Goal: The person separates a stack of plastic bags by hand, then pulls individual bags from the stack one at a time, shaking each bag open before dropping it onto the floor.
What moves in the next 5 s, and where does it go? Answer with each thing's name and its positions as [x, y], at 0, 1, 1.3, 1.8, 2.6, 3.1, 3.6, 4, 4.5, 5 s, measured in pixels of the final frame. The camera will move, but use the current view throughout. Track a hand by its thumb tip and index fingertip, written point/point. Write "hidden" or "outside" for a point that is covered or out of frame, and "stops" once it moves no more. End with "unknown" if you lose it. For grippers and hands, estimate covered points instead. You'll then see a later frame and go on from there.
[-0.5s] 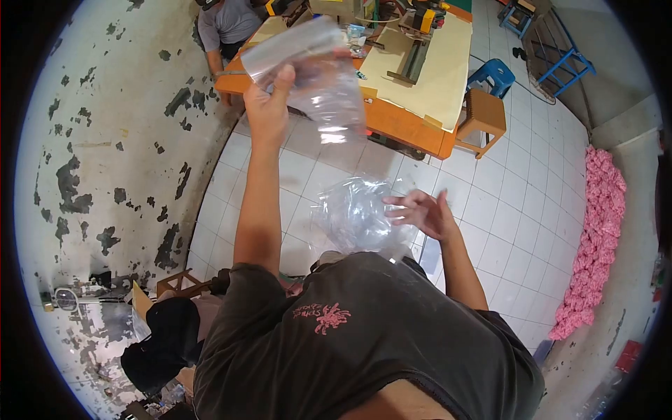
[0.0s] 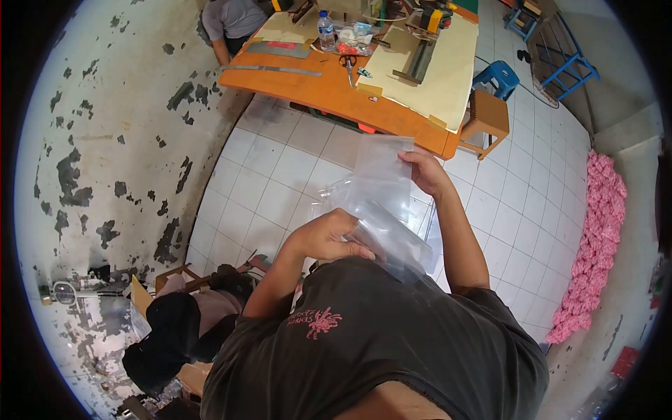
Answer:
long folded strip of clear plastic bags: [386, 205] [406, 182] [362, 151] [320, 121] [355, 201] [316, 168] [278, 121] [302, 117] [357, 124] [385, 129]
left hand: [369, 251]/[376, 246] [309, 154]/[368, 156] [338, 129]/[356, 112] [295, 86]/[305, 81] [340, 174]/[362, 178] [273, 128]/[295, 118] [203, 64]/[205, 49] [217, 31]/[223, 20] [283, 45]/[297, 41] [292, 46]/[303, 42]
right hand: [406, 146]/[397, 145] [437, 185]/[424, 154] [425, 192]/[423, 141] [369, 198]/[360, 195] [358, 172]/[360, 173] [371, 221]/[375, 225] [401, 234]/[403, 235] [397, 221]/[398, 216] [434, 237]/[434, 236] [439, 228]/[438, 226]

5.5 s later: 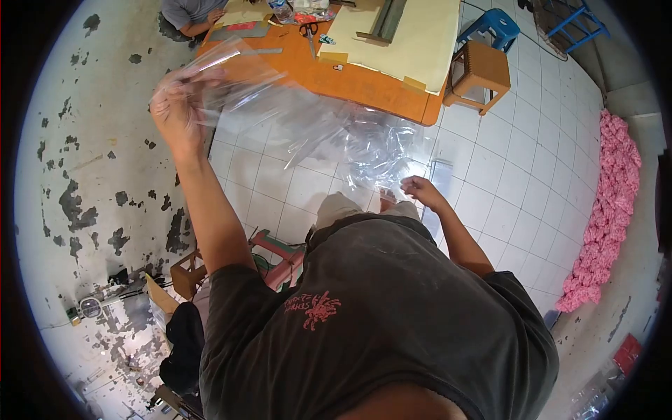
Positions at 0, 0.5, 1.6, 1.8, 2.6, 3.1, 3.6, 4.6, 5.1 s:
long folded strip of clear plastic bags: [289, 115] [251, 116] [276, 145] [275, 136] [277, 152] [332, 124] [387, 145] [455, 142] [410, 141]
left hand: [170, 82]/[194, 67] [164, 59]/[171, 49] [162, 106]/[202, 82] [130, 89]/[166, 59] [287, 203]/[301, 202] [283, 201]/[287, 205] [262, 197]/[264, 198] [447, 141]/[454, 113] [404, 123]/[406, 128]
right hand: [404, 187]/[403, 180] [307, 156]/[310, 154] [328, 186]/[336, 185] [370, 200]/[375, 199] [260, 95]/[247, 94] [433, 48]/[425, 29] [589, 133]/[584, 117] [486, 112]/[467, 111] [437, 110]/[431, 109]

